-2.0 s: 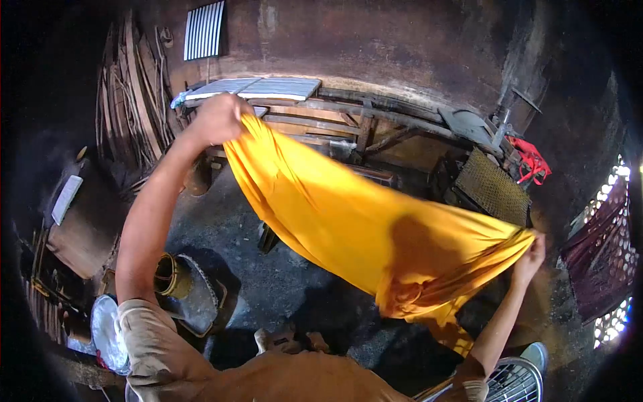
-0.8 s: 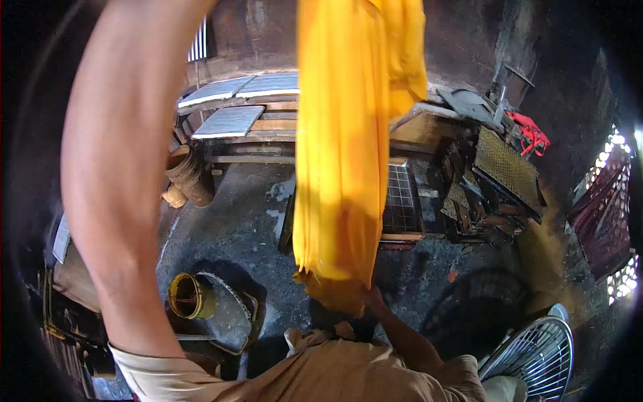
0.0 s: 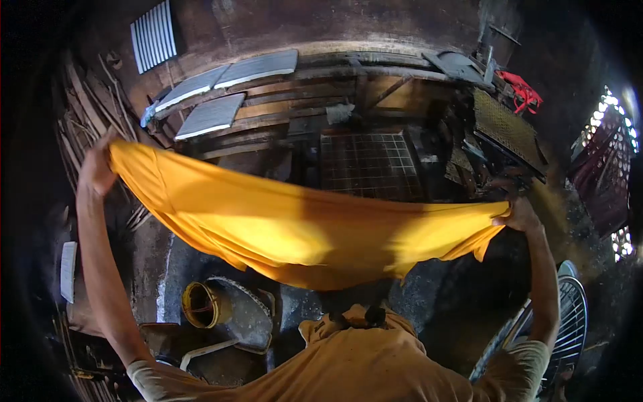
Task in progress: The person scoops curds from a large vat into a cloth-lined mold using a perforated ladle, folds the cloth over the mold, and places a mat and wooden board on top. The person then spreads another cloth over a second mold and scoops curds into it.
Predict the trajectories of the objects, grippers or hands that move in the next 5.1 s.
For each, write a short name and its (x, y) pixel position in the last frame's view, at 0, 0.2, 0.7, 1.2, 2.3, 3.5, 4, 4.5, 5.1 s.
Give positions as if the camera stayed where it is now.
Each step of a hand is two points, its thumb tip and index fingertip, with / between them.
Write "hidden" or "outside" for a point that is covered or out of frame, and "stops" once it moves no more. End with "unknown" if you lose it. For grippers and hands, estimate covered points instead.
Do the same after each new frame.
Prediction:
yellow cloth: (306, 231) (340, 236) (404, 205) (433, 140) (365, 128) (372, 163) (408, 198) stops
left hand: (110, 135)/(121, 134) (191, 227)/(188, 199) (225, 237)/(244, 238) (206, 116)/(225, 106) (278, 110)/(283, 108) (299, 238)/(298, 238) (306, 243)/(304, 245) (320, 229)/(321, 231) (367, 241)/(364, 244)
right hand: (500, 217)/(500, 200) (538, 193)/(539, 179) (556, 180)/(548, 179) (561, 120)/(557, 111) (438, 105)/(440, 106) (446, 226)/(442, 228) (433, 253)/(435, 257) (384, 367)/(386, 372) (409, 398)/(419, 399)

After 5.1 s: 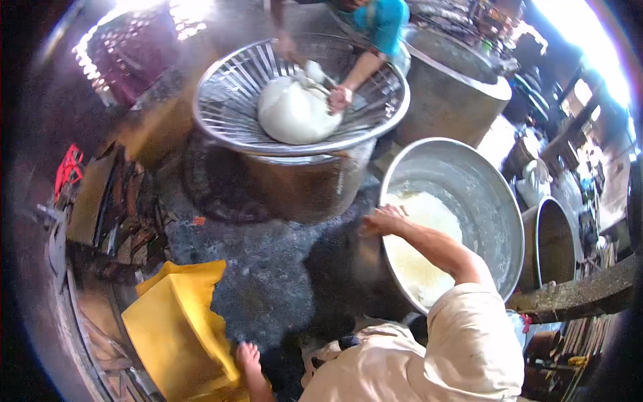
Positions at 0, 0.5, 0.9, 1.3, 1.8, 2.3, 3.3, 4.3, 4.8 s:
yellow cloth: (181, 337) (181, 337) (181, 337) (181, 337) (181, 337) (181, 337) (176, 385) (255, 249) (255, 249)
wide metal ladle with wooden handle: hidden (413, 213) (414, 227) (370, 262) (388, 287) (445, 253) (190, 365) (187, 233) (415, 237)
left hand: (244, 346)/(248, 345) (335, 242)/(333, 244) (336, 245)/(328, 259) (329, 261)/(319, 273) (351, 251)/(347, 257) (300, 338)/(301, 336) outside (259, 328)/(258, 329) (315, 227)/(317, 230)
right hand: (373, 235)/(371, 222) (438, 238)/(442, 235) (426, 257)/(431, 256) (395, 283)/(396, 279) (422, 314)/(426, 315) (493, 277)/(496, 275) (223, 384)/(221, 380) (235, 260)/(238, 251) (427, 263)/(430, 262)

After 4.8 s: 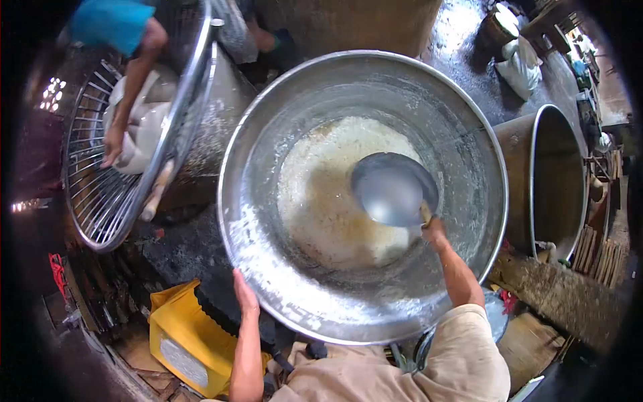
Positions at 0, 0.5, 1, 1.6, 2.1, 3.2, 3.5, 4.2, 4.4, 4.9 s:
yellow cloth: (193, 340) (193, 340) (193, 340) (193, 340) (193, 340) outside outside stops
wide metal ladle with wooden handle: (394, 190) (378, 234) (372, 274) (401, 275) outside outside outside (420, 209) (404, 220) (374, 301)
left hand: (235, 271)/(244, 263) (206, 308)/(211, 301) (235, 301)/(243, 299) (279, 343)/(279, 333) outside outside outside (245, 377)/(251, 358) outside/(234, 388) outside
right hand: (422, 227)/(427, 221) (417, 239)/(418, 232) (413, 277)/(411, 274) (485, 305)/(489, 303) outside outside outside (454, 258)/(459, 251) (447, 253)/(454, 245) (426, 307)/(418, 298)

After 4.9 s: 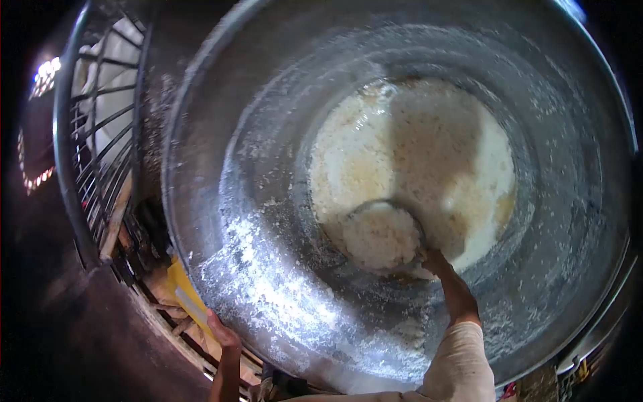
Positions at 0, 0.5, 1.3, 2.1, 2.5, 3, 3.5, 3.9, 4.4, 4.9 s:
wide metal ladle with wooden handle: (383, 237) (408, 264) (311, 276) (248, 290) (225, 280) (189, 244) (457, 231) (451, 148) (448, 144) (349, 234)
left hand: (217, 319)/(212, 304) (260, 274)/(272, 260) (302, 342)/(305, 336) (356, 370)/(361, 363) (320, 354)/(325, 347) (233, 278)/(245, 264) (212, 264)/(224, 253) (199, 291)/(208, 277) (244, 266)/(256, 256) (279, 301)/(284, 294)
right hand: (423, 267)/(422, 254) (457, 305)/(460, 304) (376, 339)/(380, 334) (274, 303)/(280, 306) (249, 293)/(247, 286) (247, 287)/(257, 277) (393, 226)/(403, 223) (414, 188)/(414, 191) (436, 212)/(440, 214) (430, 327)/(436, 326)

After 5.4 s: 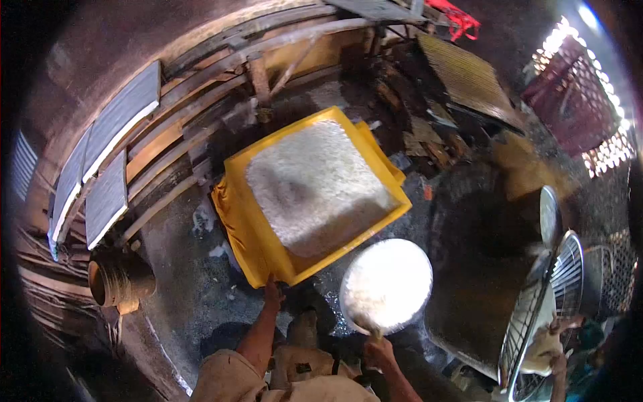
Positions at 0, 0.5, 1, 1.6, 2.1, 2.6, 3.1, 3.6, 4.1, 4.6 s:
yellow cloth: (306, 196) (305, 197) (304, 193) (395, 214) (395, 214) (395, 214) (395, 214) (395, 214) (395, 214) (293, 198)
wide metal ladle with wooden handle: (386, 286) (315, 196) (337, 195) (513, 317) outside (405, 380) (429, 393) outside (372, 270) (322, 197)
left hand: (271, 275)/(273, 277) (284, 273)/(290, 267) (279, 263)/(286, 262) (419, 326)/(418, 318) (477, 344)/(467, 338) (488, 345)/(480, 333) (466, 353)/(458, 350) (353, 339)/(350, 337) (286, 292)/(277, 279) (280, 269)/(289, 266)
right hand: (368, 342)/(370, 344) (305, 241)/(304, 249) (333, 229)/(328, 231) (484, 354)/(484, 350) (372, 401)/(369, 400) (390, 375)/(388, 376) outside outside (357, 326)/(361, 327) (318, 243)/(315, 247)

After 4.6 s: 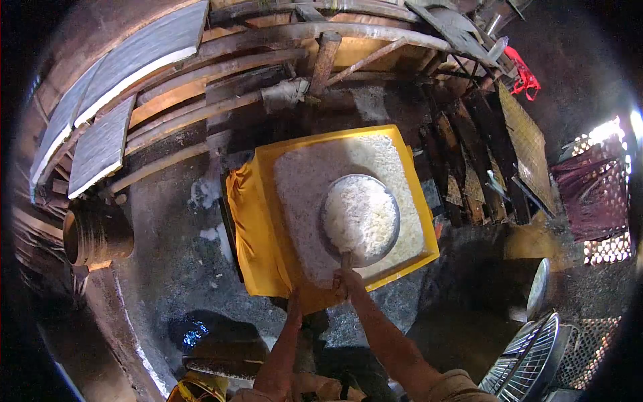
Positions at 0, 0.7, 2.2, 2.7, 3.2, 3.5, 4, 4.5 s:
yellow cloth: (327, 213) (426, 272) (426, 272) (426, 272) (426, 272) (426, 272) (375, 262) (372, 263)
wide metal ladle with wooden handle: (359, 220) (473, 246) (395, 387) outside outside (423, 381) (392, 272) (390, 264)
left hand: (293, 288)/(300, 283) (330, 306)/(318, 290) outside/(440, 389) outside/(421, 396) (359, 348)/(354, 340) (313, 331)/(309, 322) (328, 329)/(328, 322) (327, 322)/(328, 317)
right hand: (341, 269)/(337, 273) (442, 286)/(452, 290) (373, 393)/(372, 393) outside outside outside (370, 319)/(369, 317) (381, 303)/(381, 308)

